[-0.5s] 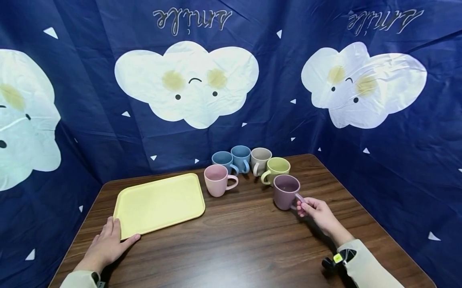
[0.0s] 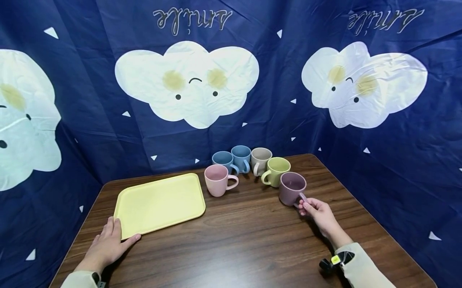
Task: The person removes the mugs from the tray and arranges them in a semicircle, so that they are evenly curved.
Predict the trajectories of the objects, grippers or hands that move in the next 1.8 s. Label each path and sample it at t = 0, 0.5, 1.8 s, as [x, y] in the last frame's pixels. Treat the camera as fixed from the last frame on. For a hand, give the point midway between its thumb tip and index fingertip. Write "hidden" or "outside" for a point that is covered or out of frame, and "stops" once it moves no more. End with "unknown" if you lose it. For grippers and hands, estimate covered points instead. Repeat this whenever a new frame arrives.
right hand: [295, 205] [277, 207] unknown

